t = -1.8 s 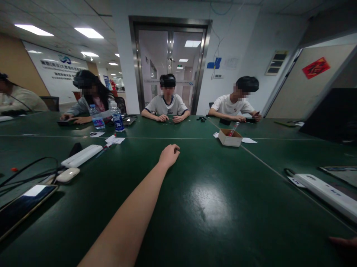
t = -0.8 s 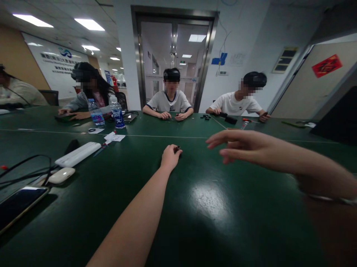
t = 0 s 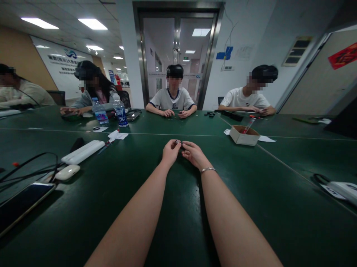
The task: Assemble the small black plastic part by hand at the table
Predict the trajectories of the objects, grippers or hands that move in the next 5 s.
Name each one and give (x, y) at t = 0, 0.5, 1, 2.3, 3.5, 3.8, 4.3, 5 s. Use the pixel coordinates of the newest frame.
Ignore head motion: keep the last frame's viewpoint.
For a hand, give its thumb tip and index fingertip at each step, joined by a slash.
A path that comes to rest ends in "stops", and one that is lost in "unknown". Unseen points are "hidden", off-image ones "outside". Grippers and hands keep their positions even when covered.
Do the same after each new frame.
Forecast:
left hand: (179, 144)/(180, 142) (178, 145)/(177, 141) (178, 144)/(177, 141) (179, 142)/(178, 144) (178, 141)/(176, 148) (177, 140)/(176, 150) (178, 141)/(176, 148) (178, 144)/(179, 144)

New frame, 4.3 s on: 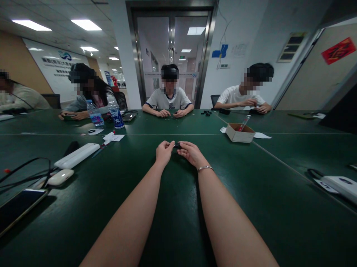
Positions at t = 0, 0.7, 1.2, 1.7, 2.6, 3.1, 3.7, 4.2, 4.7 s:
left hand: (174, 142)/(172, 148) (174, 144)/(175, 145) (173, 145)/(174, 145) (172, 147)/(174, 147) (172, 149)/(173, 148) (172, 148)/(174, 149) (173, 146)/(174, 147) (171, 144)/(173, 146) (170, 144)/(171, 143)

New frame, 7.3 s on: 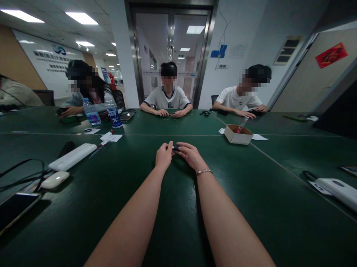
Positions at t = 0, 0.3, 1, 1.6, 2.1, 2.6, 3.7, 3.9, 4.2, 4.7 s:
left hand: (171, 141)/(172, 150) (171, 141)/(173, 148) (172, 145)/(171, 143) (172, 146)/(172, 144) (172, 144)/(171, 144) (173, 147)/(171, 145) (171, 143)/(171, 142) (171, 144)/(171, 142) (171, 146)/(169, 142) (172, 147)/(173, 145)
right hand: (178, 148)/(178, 144) (178, 147)/(179, 144) (178, 147)/(178, 143) (177, 147)/(177, 144) (176, 149)/(176, 144) (170, 155)/(172, 146) (174, 152)/(174, 147) (175, 150)/(175, 146) (177, 149)/(177, 144) (178, 150)/(178, 144)

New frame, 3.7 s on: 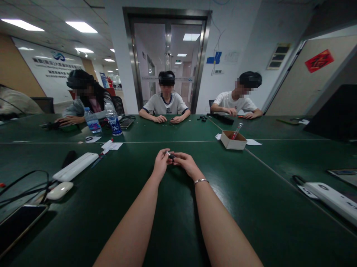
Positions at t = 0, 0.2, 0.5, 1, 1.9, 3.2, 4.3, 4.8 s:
right hand: (173, 160)/(173, 155) (174, 158)/(174, 153) (176, 157)/(176, 152) (177, 157)/(176, 151) (175, 160)/(174, 152) (194, 263)/(178, 214) unknown

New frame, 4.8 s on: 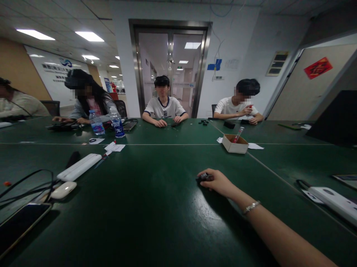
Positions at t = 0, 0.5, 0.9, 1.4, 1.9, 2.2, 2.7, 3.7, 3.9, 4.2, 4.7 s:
small black plastic part with metal tip: (204, 178) (179, 157) (180, 159) (175, 159) stops
right hand: (202, 184)/(198, 177) (176, 163)/(175, 159) (175, 162)/(174, 159) (173, 164)/(172, 159) (172, 161)/(173, 157) (177, 156)/(177, 153) stops

